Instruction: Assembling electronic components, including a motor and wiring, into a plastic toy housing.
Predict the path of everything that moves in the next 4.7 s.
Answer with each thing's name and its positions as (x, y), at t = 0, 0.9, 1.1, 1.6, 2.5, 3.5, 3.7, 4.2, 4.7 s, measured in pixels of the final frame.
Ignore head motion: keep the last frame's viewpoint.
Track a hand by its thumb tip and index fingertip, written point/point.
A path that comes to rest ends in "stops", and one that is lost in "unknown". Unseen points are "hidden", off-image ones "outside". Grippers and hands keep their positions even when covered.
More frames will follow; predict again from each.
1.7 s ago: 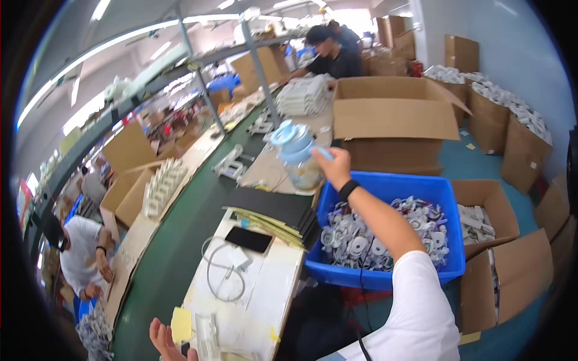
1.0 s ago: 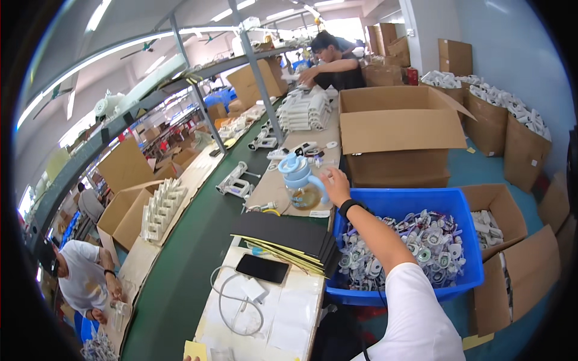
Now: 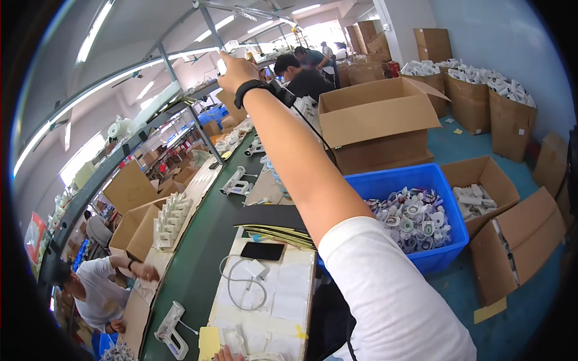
white toy gun housing half: (239, 345) (239, 345) (239, 345) (239, 345) (239, 345) (239, 345) (239, 345) (239, 345) (257, 357)
right hand: (224, 79)/(224, 56) (211, 51)/(208, 23) (211, 43)/(210, 17) (211, 37)/(212, 14) (208, 44)/(210, 22) (215, 46)/(219, 28) (215, 41)/(220, 20) (207, 56)/(213, 44) (221, 284)/(211, 284)

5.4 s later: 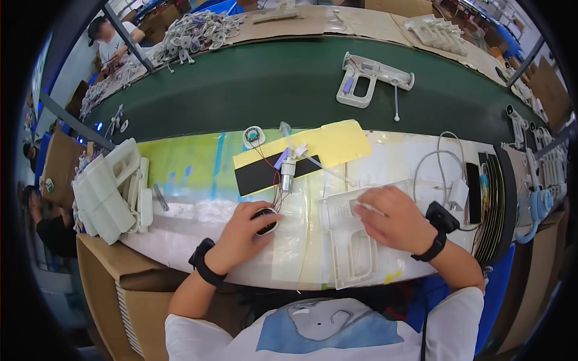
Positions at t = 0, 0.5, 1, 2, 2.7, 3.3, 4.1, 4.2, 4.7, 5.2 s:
white toy gun housing half: (352, 230) (348, 237) (348, 237) (369, 223) (367, 216) (336, 235) (372, 197) (359, 190) (350, 219) (348, 226)
motor and wiring assembly: (285, 173) (324, 129) (351, 175) (349, 188) (343, 186) (322, 184) (341, 167) (339, 166) (341, 180) (338, 184)
left hand: (270, 237)/(279, 216) (348, 123)/(344, 73) (322, 206)/(326, 166) (342, 249)/(355, 212) (339, 227)/(335, 227) (306, 236)/(306, 225) (339, 239)/(346, 199) (338, 240)/(343, 203) (347, 252)/(350, 212) (347, 257)/(351, 224)
right hand: (369, 223)/(359, 210) (327, 125)/(332, 105) (371, 203)/(377, 187) (371, 243)/(369, 224) (351, 261)/(349, 248) (360, 179)/(359, 178) (382, 191)/(381, 180) (356, 208)/(354, 200) (381, 225)/(376, 217) (387, 222)/(378, 219)

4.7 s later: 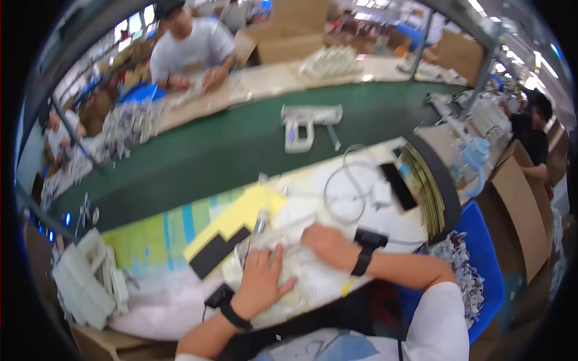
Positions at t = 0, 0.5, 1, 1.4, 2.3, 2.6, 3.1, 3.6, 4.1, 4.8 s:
white toy gun housing half: (282, 253) (283, 259) (282, 258) (284, 259) (284, 261) (289, 253) (284, 239) (280, 246) (287, 245) (270, 236)
motor and wiring assembly: (262, 224) (261, 228) (260, 228) (262, 229) (263, 230) (269, 220) (257, 209) (262, 221) (269, 217) (278, 219)
left hand: (295, 281)/(280, 247) (296, 285)/(284, 256) (295, 284)/(285, 254) (296, 288)/(286, 257) (296, 288)/(288, 258) (300, 281)/(292, 252) (286, 271)/(280, 247) (285, 269)/(280, 246) (288, 270)/(283, 244) (263, 239)/(263, 223)
right hand: (313, 248)/(306, 243) (315, 243)/(307, 244) (311, 242)/(308, 244) (313, 241)/(308, 245) (312, 243)/(306, 246) (316, 242)/(311, 240) (273, 196)/(264, 190) (294, 245)/(294, 232) (309, 242)/(300, 230) (290, 240)/(285, 233)

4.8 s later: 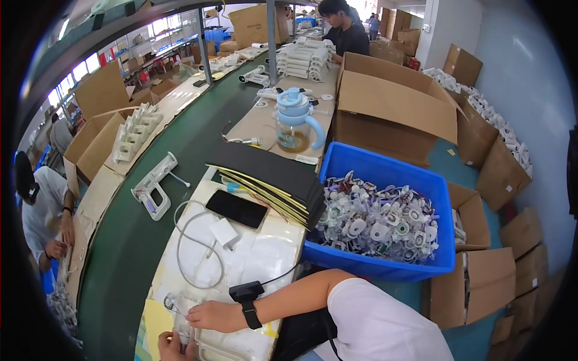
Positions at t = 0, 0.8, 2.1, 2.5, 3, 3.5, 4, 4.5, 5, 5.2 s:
white toy gun housing half: (191, 336) (195, 336) (199, 348) (194, 344) (196, 353) (196, 359) outside stops
motor and wiring assembly: (181, 320) (170, 313) (168, 322) (182, 353) (189, 354) (185, 346) (192, 353) stops
yellow backing sheet with black foam: (157, 327) (157, 327) (157, 327) (157, 327) (157, 327) (157, 327) (159, 332) (160, 324) (156, 339) (156, 339)
small black foam pad: hidden hidden hidden hidden hidden hidden (171, 340) (173, 327) outside outside
small black foam pad: hidden hidden hidden hidden hidden hidden hidden (187, 325) (186, 348) (228, 344)
left hand: (187, 345)/(175, 333) (192, 318)/(171, 302) (193, 330)/(175, 318) (219, 335)/(201, 321) (229, 337)/(204, 323) (201, 360)/(185, 347) (181, 347)/(170, 339) (176, 343)/(165, 341) outside outside
right hand: (205, 327)/(197, 324) (170, 301)/(167, 297) (173, 320)/(163, 314) (189, 304)/(182, 293) (190, 304)/(189, 295) (184, 306)/(177, 290) (181, 335)/(172, 329) (185, 329)/(162, 326) outside outside

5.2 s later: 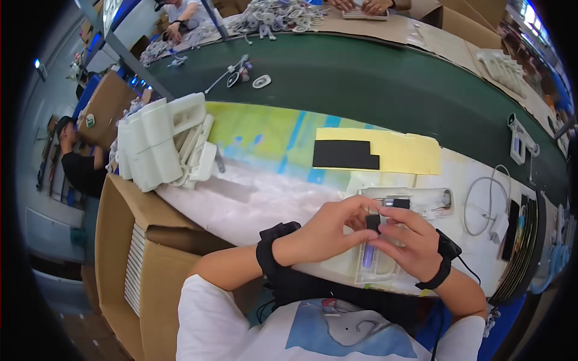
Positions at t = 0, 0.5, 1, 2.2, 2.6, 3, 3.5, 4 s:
white toy gun housing half: (393, 221) (393, 221) (386, 216) (468, 104) (494, 129) stops
motor and wiring assembly: (388, 203) (388, 203) (388, 203) (468, 97) (493, 117) stops
small black foam pad: (373, 223) (371, 245) (488, 142) stops
white toy gun housing half: (204, 158) (204, 158) (222, 140) (404, 217) stops
motor and wiring assembly: (239, 71) (239, 71) (239, 71) (210, 74) (277, 59) (370, 99) (383, 142) (402, 186)
left hand: (366, 238)/(378, 200) (260, 187)/(255, 137) (205, 164)/(198, 134) (222, 79)/(222, 71) (289, 25)/(284, 25) (402, 110)/(407, 101) (383, 161)/(398, 134) (355, 213)/(377, 178)
right hand: (374, 245)/(376, 229) (370, 257)/(378, 242) (386, 246)/(406, 213) (453, 140)/(462, 125) (394, 156)/(412, 114) (402, 126)/(406, 111) (405, 162)/(411, 138) (386, 244)/(389, 216)

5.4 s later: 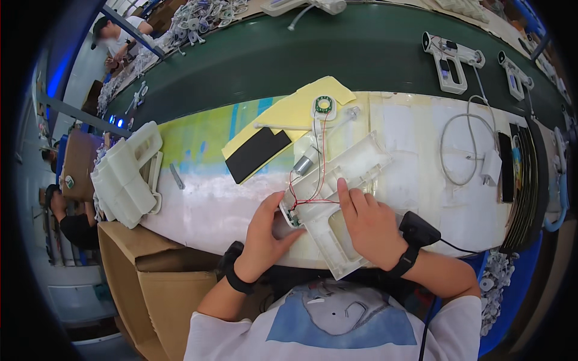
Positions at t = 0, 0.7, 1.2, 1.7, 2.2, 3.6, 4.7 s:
white toy gun housing half: (334, 203) (359, 191) (360, 183) (315, 198) (296, 188) (300, 192) (316, 200)
motor and wiring assembly: (307, 162) (315, 166) (316, 164) (298, 155) (287, 151) (286, 154) (317, 162)
left hand: (303, 233)/(285, 194) (331, 217)/(333, 217) (337, 212)/(336, 212) (319, 227)/(314, 194) (299, 214)/(288, 173) (309, 219)/(312, 190) (307, 179)/(308, 154)
right hand: (353, 215)/(346, 179) (363, 247)/(358, 229) (362, 248)/(347, 229) (338, 119)/(331, 109) (382, 133)/(374, 121) (343, 182)/(342, 183) (368, 196)/(356, 183)

